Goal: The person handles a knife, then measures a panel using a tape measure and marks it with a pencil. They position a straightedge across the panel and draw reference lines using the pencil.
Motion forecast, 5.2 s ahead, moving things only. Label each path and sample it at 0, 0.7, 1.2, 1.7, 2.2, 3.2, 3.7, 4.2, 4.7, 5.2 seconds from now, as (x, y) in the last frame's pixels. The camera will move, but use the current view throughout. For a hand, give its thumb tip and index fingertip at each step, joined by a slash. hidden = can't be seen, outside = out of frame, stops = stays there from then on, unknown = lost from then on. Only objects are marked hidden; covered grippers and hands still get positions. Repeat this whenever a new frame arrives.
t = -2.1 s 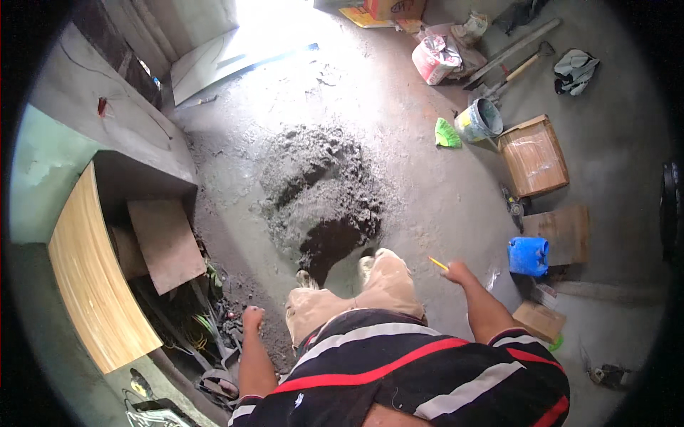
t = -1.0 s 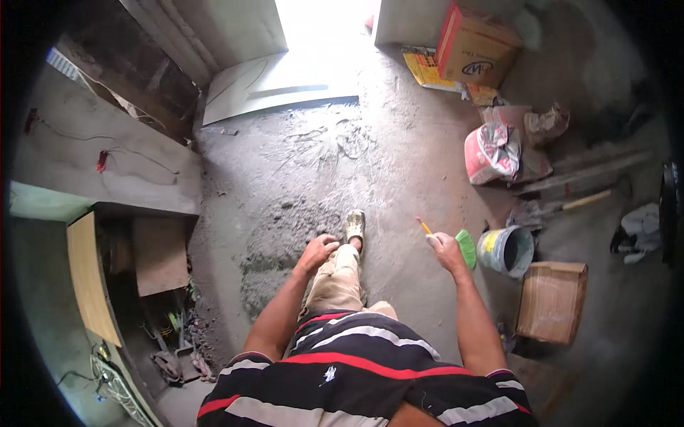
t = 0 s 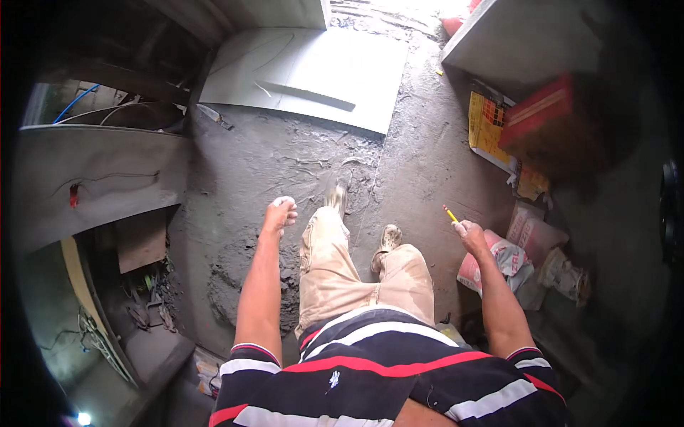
yellow pencil: (453, 218) (431, 220) (434, 215) (412, 134) (346, 146) (162, 308) (131, 306) (107, 268) (80, 276) (56, 312)
long gray ribbed straightedge strip: (307, 95) (307, 95) (291, 98) (264, 109) (321, 201) (179, 307) (141, 322) (114, 316) (93, 313) (63, 292)
left hand: (292, 201)/(294, 200) (345, 107)/(339, 102) (318, 105)/(315, 103) (267, 161)/(257, 148) (304, 334)/(298, 302) (184, 354)/(190, 350) (145, 351)/(149, 347) (108, 327)/(113, 323) (80, 322)/(84, 318) (55, 317)/(57, 309)
right hand: (455, 224)/(459, 231) (432, 220)/(434, 229) (437, 216)/(439, 226) (402, 142)/(405, 152) (331, 155)/(315, 163) (164, 319)/(177, 320) (134, 315)/(140, 313) (108, 275)/(117, 274) (85, 284)/(85, 280) (56, 314)/(58, 311)

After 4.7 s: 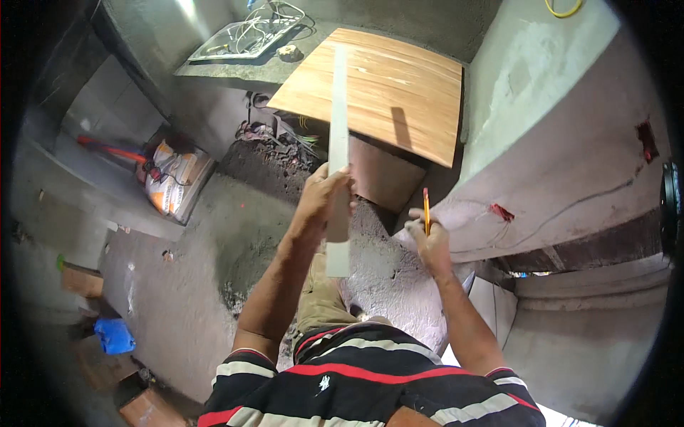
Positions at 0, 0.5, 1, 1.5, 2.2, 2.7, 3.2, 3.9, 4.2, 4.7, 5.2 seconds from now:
yellow pencil: (426, 215) (376, 28) (364, 9) (350, 55) (351, 55) (344, 50) (341, 48) (345, 47) (347, 47) (350, 44) (343, 42)
long gray ribbed straightedge strip: (339, 155) (379, 52) (348, 42) (331, 74) (328, 80) (327, 77) (325, 77) (330, 79) (331, 79) (333, 77) (326, 73)
left hand: (350, 167)/(352, 171) (379, 33)/(389, 50) (271, 86)/(265, 84) (289, 118)/(290, 121) (292, 117)/(284, 123) (283, 119)/(291, 126) (286, 113)/(290, 120) (294, 113)/(295, 119) (292, 113)/(295, 118) (292, 111)/(296, 116) (288, 108)/(292, 116)
right hand: (411, 222)/(413, 212) (375, 32)/(370, 31) (359, 14)/(358, 29) (342, 57)/(344, 61) (343, 62)/(346, 65) (337, 58)/(344, 56) (337, 52)/(344, 52) (339, 54)/(347, 55) (340, 54)/(348, 55) (342, 53)/(349, 54) (333, 52)/(345, 53)

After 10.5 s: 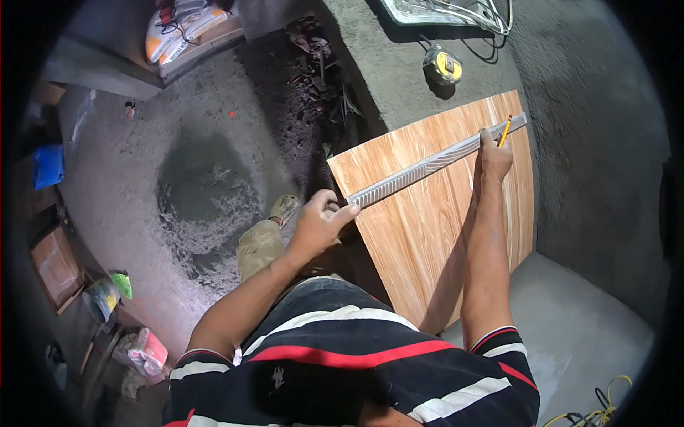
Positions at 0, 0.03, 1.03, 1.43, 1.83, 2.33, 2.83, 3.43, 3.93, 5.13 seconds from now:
yellow pencil: (504, 135) (505, 135) (503, 135) (503, 135) (510, 138) (501, 134) (501, 134) (500, 136) (501, 135) (471, 155)
left hand: (357, 211)/(349, 205) (352, 212)/(342, 203) (352, 217)/(348, 204) (351, 215)/(346, 202) (356, 217)/(348, 197) (444, 183)/(451, 162) (438, 182)/(444, 157) (441, 186)/(441, 158) (444, 187)/(444, 159) (449, 188)/(451, 166)
right hand: (484, 130)/(492, 138) (484, 130)/(492, 138) (482, 130)/(489, 141) (483, 130)/(489, 143) (482, 132)/(490, 142) (482, 132)/(489, 145) (481, 134)/(490, 145) (487, 137)/(488, 147) (487, 137)/(487, 146) (449, 157)/(443, 154)

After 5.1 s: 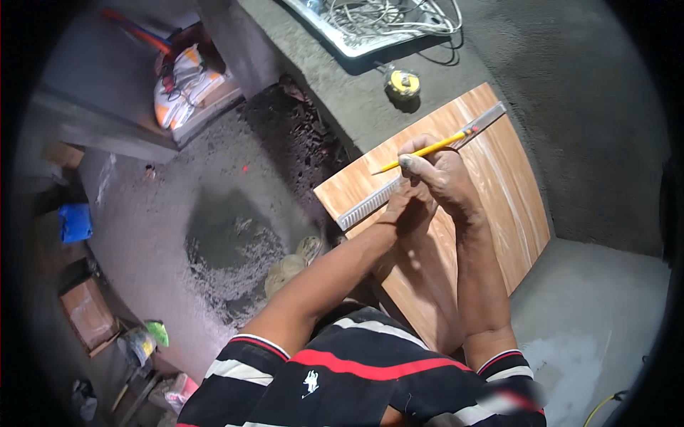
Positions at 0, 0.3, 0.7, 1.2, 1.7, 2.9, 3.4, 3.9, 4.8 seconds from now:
yellow pencil: (423, 152) (361, 182) (349, 189) (365, 175) (366, 176) (383, 151) (422, 132) (459, 112) (514, 96)
left hand: (435, 193)/(432, 172) (433, 197)/(426, 167) (436, 199)/(426, 164) (435, 200)/(426, 168) (435, 196)/(428, 169) (437, 197)/(436, 182) (424, 209)/(421, 195) (431, 193)/(427, 167) (430, 194)/(426, 170)
right hand: (402, 160)/(398, 159) (349, 193)/(359, 184) (337, 202)/(347, 197) (353, 187)/(366, 184) (358, 188)/(364, 183) (391, 163)/(395, 159) (419, 141)/(422, 141) (451, 117)/(455, 120) (506, 94)/(508, 102)

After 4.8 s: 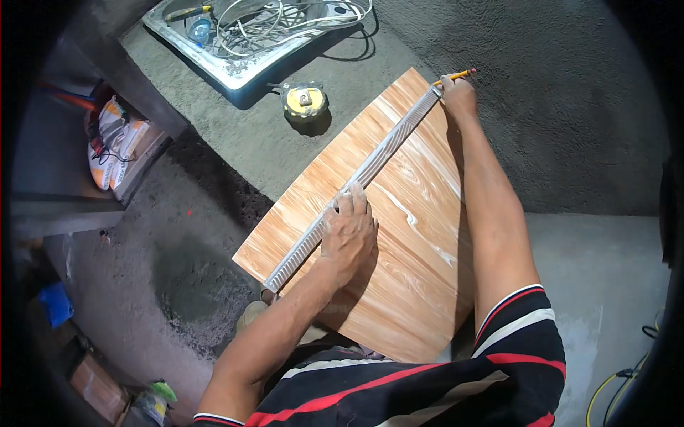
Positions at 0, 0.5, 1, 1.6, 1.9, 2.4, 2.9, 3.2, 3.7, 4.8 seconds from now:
yellow pencil: (453, 77) (447, 74) (425, 86) (391, 131) (400, 121) (380, 139) (352, 156) (330, 186) (276, 243) (392, 112)
left hand: (369, 220)/(359, 194) (372, 221)/(360, 198) (370, 221)/(358, 197) (371, 219)/(361, 195) (370, 220)/(362, 197) (365, 218)/(360, 197) (364, 225)/(358, 215) (375, 221)/(370, 206) (377, 207)/(367, 183) (371, 218)/(361, 191)
right hand: (443, 77)/(447, 85) (439, 75)/(445, 83) (418, 90)/(427, 96) (383, 135)/(390, 144) (391, 128)/(397, 139) (372, 145)/(379, 154) (343, 170)/(349, 170) (321, 204)/(323, 195) (277, 258)/(276, 249) (391, 121)/(397, 122)

